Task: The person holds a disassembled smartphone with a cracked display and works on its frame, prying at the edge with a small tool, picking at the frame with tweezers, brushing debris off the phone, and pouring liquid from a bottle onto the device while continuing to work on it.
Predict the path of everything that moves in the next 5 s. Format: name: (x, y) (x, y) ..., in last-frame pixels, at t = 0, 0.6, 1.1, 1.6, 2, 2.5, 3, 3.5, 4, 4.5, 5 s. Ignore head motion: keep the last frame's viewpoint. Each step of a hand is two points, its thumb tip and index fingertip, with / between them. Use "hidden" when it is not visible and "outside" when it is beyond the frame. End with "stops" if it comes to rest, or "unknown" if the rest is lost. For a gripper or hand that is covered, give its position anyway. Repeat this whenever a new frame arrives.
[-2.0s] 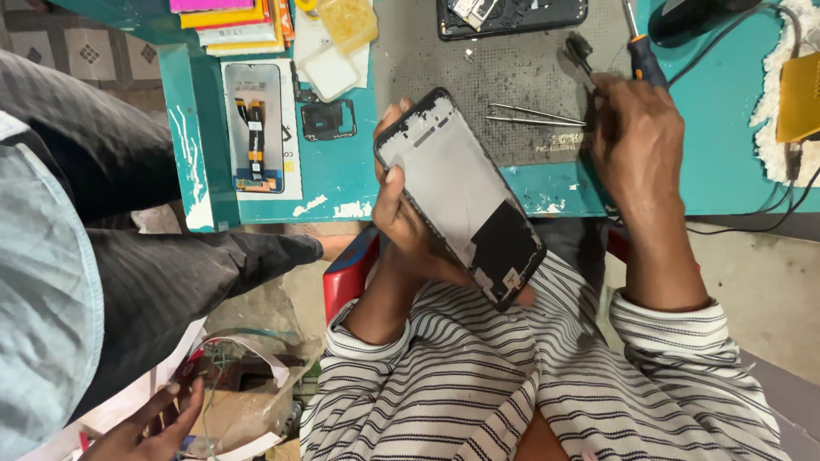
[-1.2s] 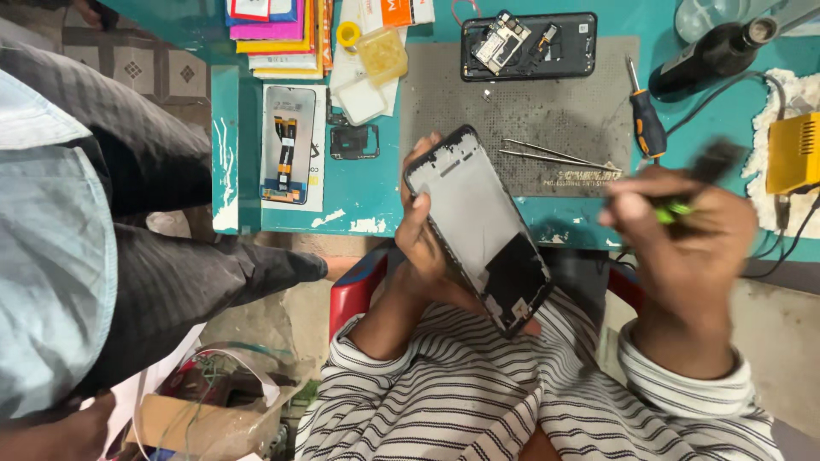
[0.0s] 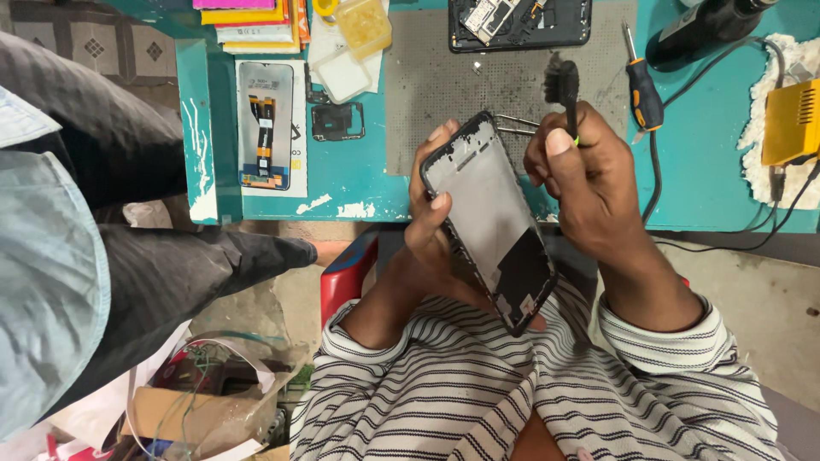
smartphone frame with gray and black panel: (488, 223) (499, 224) (491, 206) (472, 184) (436, 186) (525, 199) (532, 195) (570, 232) (534, 248) (546, 240) (518, 235)
green and black toothbrush: (573, 132) (583, 141) (605, 117) (613, 87) (612, 95) stops
left hand: (523, 308)/(439, 195) (531, 310)/(452, 199) (518, 294)/(440, 176) (515, 273)/(419, 139) (405, 122)/(443, 73) (473, 143)/(566, 116) (436, 158)/(588, 114) (471, 234)/(596, 172) (494, 238)/(556, 229) (499, 231)/(559, 216) (436, 247)/(562, 157)
right hand: (556, 137)/(547, 158) (538, 142)/(534, 138) (587, 111)/(601, 113) (609, 91)/(642, 91) (734, 67)/(741, 64) (701, 156)/(713, 150) (678, 157)/(684, 156) (598, 233)/(623, 222) (551, 209)/(557, 205) (559, 205)/(569, 196) (733, 85)/(691, 95)

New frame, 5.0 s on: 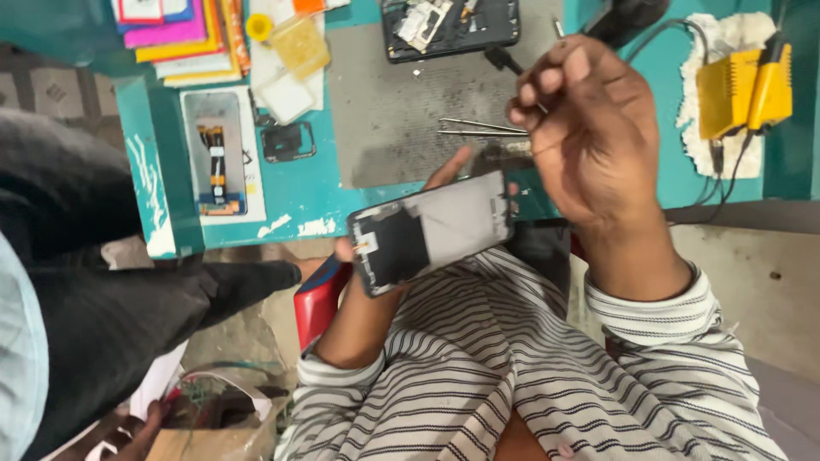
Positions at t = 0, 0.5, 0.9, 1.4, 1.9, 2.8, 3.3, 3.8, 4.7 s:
smartphone frame with gray and black panel: (430, 232) (411, 229) (371, 210) (359, 213) (377, 212) (397, 205) (386, 223) (384, 232) (393, 232)
left hand: (340, 253)/(472, 150) (318, 247)/(450, 144) (269, 233)/(411, 130) (264, 238)/(397, 138) (282, 238)/(413, 137) (303, 226)/(429, 131) (289, 245)/(415, 148) (290, 254)/(412, 157) (299, 249)/(421, 160)
right hand: (585, 62)/(555, 77) (594, 79)/(572, 105) (556, 81)/(544, 85) (534, 112)/(540, 115) (542, 111)/(546, 104) (525, 134)/(529, 139) (519, 128)/(524, 129) (504, 143)/(513, 147) (500, 151)/(512, 153)

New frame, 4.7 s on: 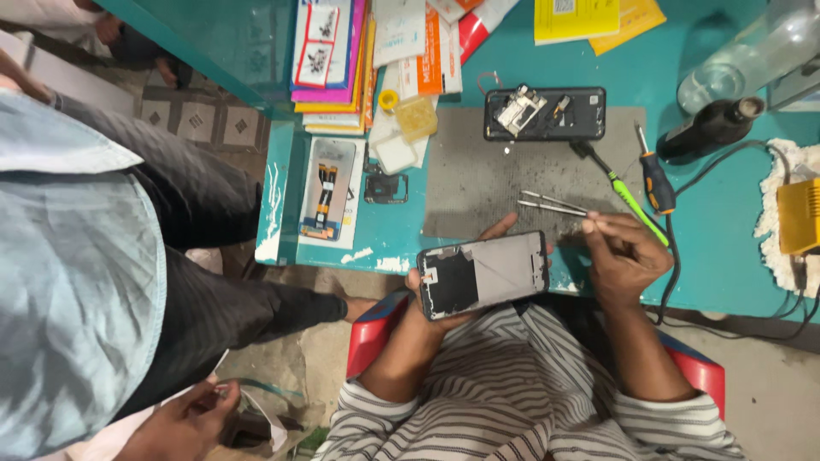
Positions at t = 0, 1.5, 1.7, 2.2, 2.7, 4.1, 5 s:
smartphone frame with gray and black panel: (483, 275) (492, 286) (491, 287) (475, 262) (437, 254) (465, 282) (463, 283)
dark bottle with label: (709, 131) (709, 131) (709, 131) (709, 131) (709, 131) (683, 250) (654, 239)
left hand: (400, 272)/(517, 217) (409, 282)/(525, 228) (408, 283)/(525, 230) (386, 262)/(502, 209) (404, 244)/(465, 193) (455, 244)/(497, 218) (456, 243)/(495, 218)
right hand: (588, 225)/(600, 228) (598, 229)/(602, 226) (586, 237)/(597, 241) (606, 231)/(610, 230) (694, 208)/(759, 215) (660, 277)/(645, 278) (647, 259)/(624, 255)

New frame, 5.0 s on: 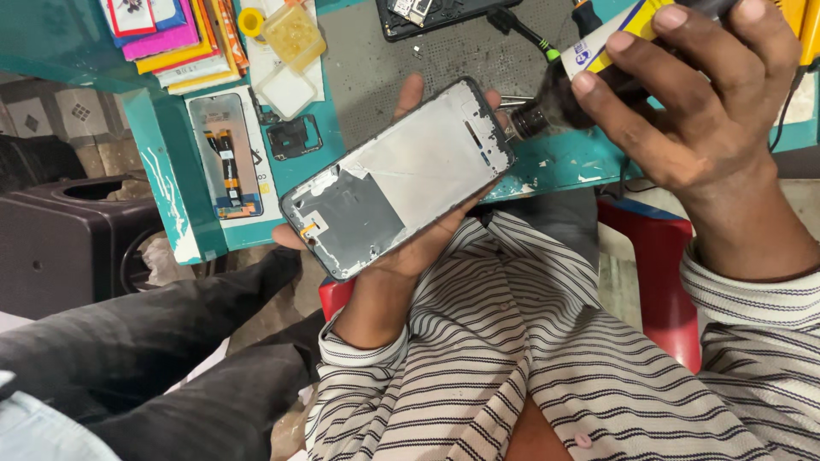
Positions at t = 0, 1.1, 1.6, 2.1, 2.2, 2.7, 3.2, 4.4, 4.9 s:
smartphone frame with gray and black panel: (397, 179) (418, 185) (403, 182) (387, 168) (396, 158) (416, 139) (397, 94) (416, 66) (409, 62)
dark bottle with label: (615, 61) (582, 28) hidden hidden hidden hidden hidden hidden hidden
metal tweezers: (518, 101) (518, 101) (518, 101) (518, 101) (518, 101) (518, 101) (518, 101) (544, 47) (487, 9)
left hand: (373, 131)/(412, 84) (393, 144)/(440, 95) (386, 147)/(424, 93) (286, 213)/(402, 86) (290, 198)/(411, 85) (332, 161)/(413, 120) (457, 126)/(380, 44) (478, 95)/(390, 2) (471, 92)/outside
right hand: (608, 77)/(578, 80) (617, 55)/(584, 27) unknown

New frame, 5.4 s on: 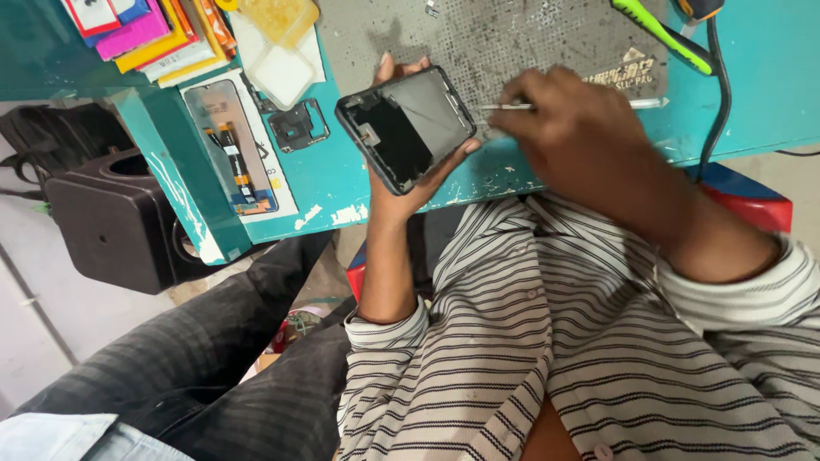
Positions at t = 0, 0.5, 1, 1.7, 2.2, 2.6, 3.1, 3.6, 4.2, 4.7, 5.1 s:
smartphone frame with gray and black panel: (406, 127) (410, 125) (412, 125) (419, 120) (422, 120) (423, 118) (420, 118) (419, 126) (405, 137) (385, 171) (389, 167)
metal tweezers: (570, 106) (548, 47) (544, 57) (566, 80) (581, 95) (583, 81) (581, 68) (555, 96) (438, 201) (453, 225) (444, 189)
left hand: (482, 144)/(387, 60) (485, 143)/(399, 59) (488, 143)/(400, 58) (494, 138)/(413, 58) (492, 138)/(414, 58) (497, 135)/(419, 56) (494, 138)/(413, 59) (487, 150)/(411, 71) (458, 179)/(379, 102) (442, 207)/(374, 138) (448, 206)/(379, 137)
right hand: (518, 134)/(495, 123) (484, 75)/(473, 65) (488, 88)/(479, 71) (487, 91)/(477, 58) (500, 125)/(495, 87) (503, 109)/(495, 74) (509, 105)/(493, 79) (494, 115)/(476, 87) (482, 164)/(464, 146) (458, 181)/(443, 161) (451, 146)/(435, 130)

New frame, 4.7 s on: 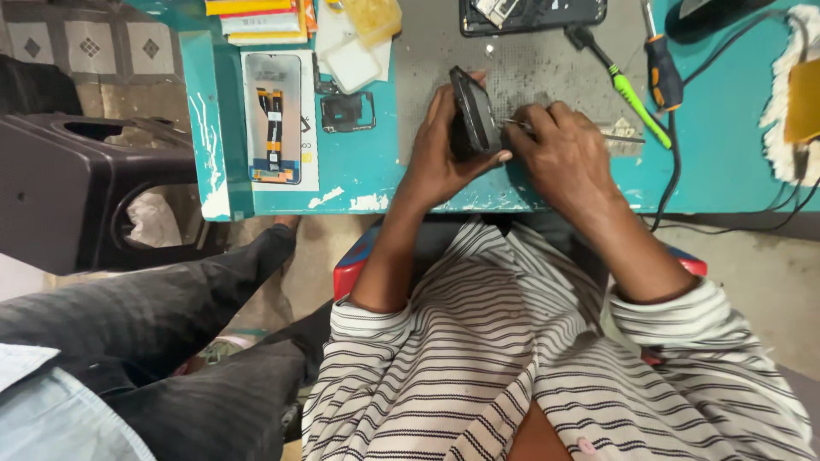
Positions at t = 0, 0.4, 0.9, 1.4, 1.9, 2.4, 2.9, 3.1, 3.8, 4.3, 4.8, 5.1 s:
smartphone frame with gray and black panel: (474, 113) (479, 110) (476, 113) (476, 148) (472, 140) (469, 138) (471, 129) (475, 134) (469, 152) (470, 146) (472, 138) (470, 131)
metal tweezers: (566, 132) (565, 99) (561, 100) (570, 141) (568, 147) (563, 119) (563, 113) (567, 115) (559, 157) (561, 150) (567, 144) (565, 130)
left hand: (511, 158)/(479, 77) (516, 158)/(482, 79) (514, 157)/(479, 78) (507, 172)/(482, 97) (508, 172)/(480, 97) (506, 167)/(478, 96) (510, 157)/(480, 86) (511, 161)/(484, 89) (503, 171)/(483, 100) (505, 165)/(483, 94) (508, 161)/(482, 90) (506, 157)/(480, 85)
right hand: (518, 148)/(510, 128) (518, 117)/(510, 100) (523, 124)/(515, 110) (528, 161)/(513, 147) (524, 144)/(523, 136) (504, 124)/(507, 116) (514, 121)/(507, 110) (510, 124)/(510, 111) (520, 167)/(509, 149) (520, 160)/(508, 141) (517, 148)/(508, 126) (510, 129)/(504, 110)

